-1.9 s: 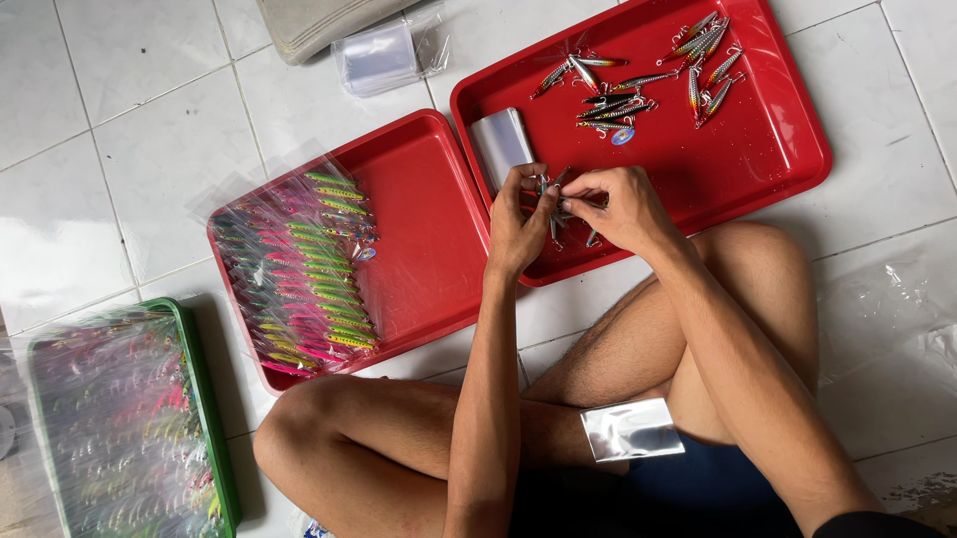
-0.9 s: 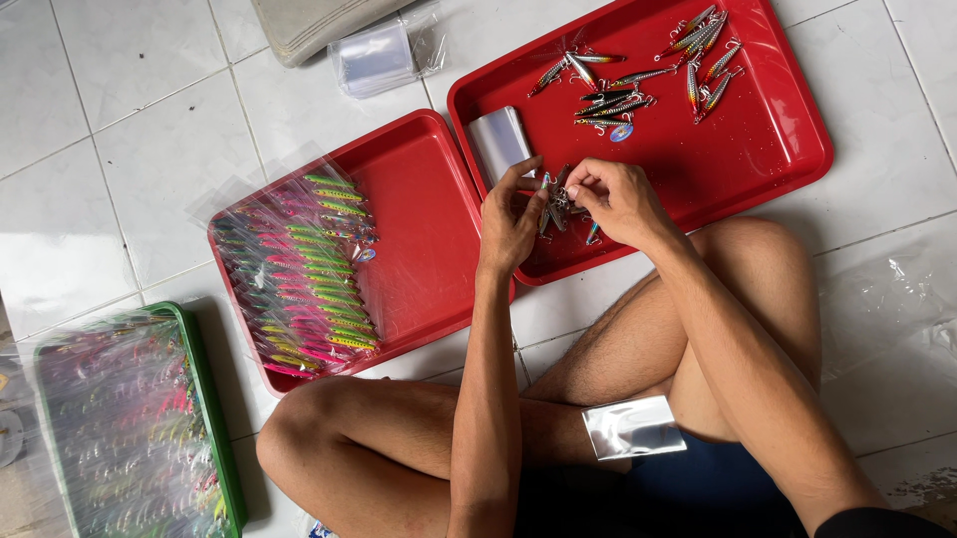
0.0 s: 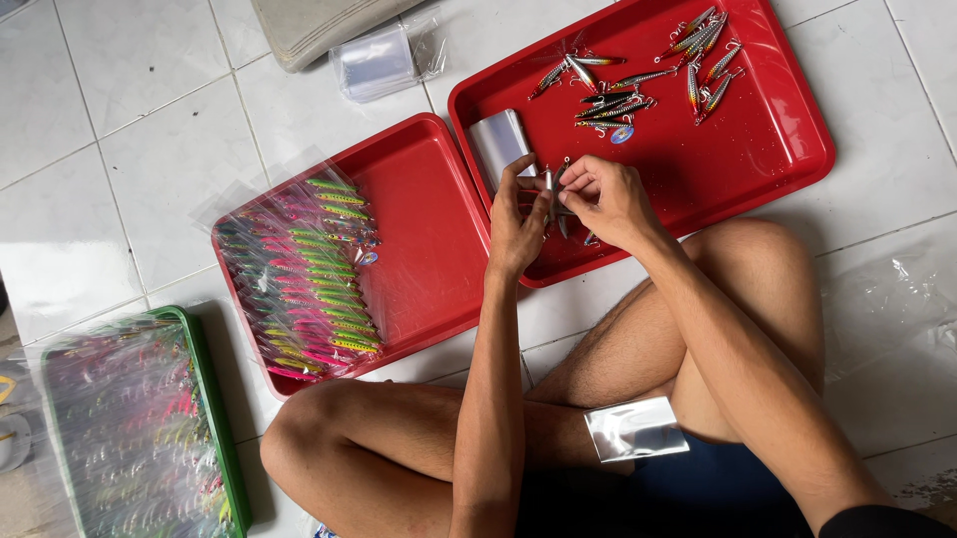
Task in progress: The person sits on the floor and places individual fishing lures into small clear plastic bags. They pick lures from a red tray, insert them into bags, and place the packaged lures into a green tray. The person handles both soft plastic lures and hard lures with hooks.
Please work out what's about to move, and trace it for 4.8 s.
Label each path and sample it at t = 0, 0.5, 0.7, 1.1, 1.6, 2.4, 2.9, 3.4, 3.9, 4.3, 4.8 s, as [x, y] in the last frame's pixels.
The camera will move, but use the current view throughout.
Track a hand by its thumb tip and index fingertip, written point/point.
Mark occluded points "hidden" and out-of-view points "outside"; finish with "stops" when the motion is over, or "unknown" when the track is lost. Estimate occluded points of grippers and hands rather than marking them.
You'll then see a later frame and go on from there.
left hand: [545, 194]/[533, 158] [518, 229]/[542, 205] [521, 222]/[535, 207] [540, 219]/[553, 228] [554, 200]/[552, 193] [537, 183]/[536, 178] [539, 186]/[541, 182] [533, 185]/[533, 176] [532, 190]/[513, 161] [532, 190]/[510, 160] [534, 204]/[519, 162]
right hand: [566, 197]/[561, 183] [572, 205]/[558, 198] [568, 228]/[561, 213] [574, 216]/[565, 207] [570, 212]/[562, 195] [545, 205]/[546, 192] [552, 184]/[547, 187] [563, 185]/[557, 186] [547, 195]/[553, 178] stops

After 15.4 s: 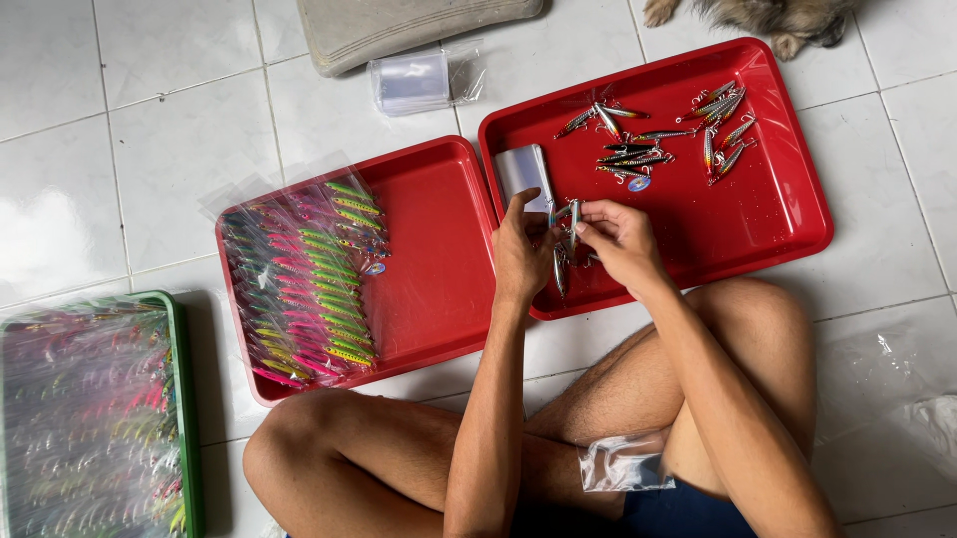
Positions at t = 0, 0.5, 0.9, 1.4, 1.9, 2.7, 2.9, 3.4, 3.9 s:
left hand: [557, 234]/[540, 190] [555, 233]/[543, 192] [557, 234]/[540, 190] [560, 236]/[546, 190] [561, 235]/[545, 191] [565, 238]/[565, 212] [566, 237]/[564, 215] [573, 244]/[565, 209] [575, 252]/[565, 201]

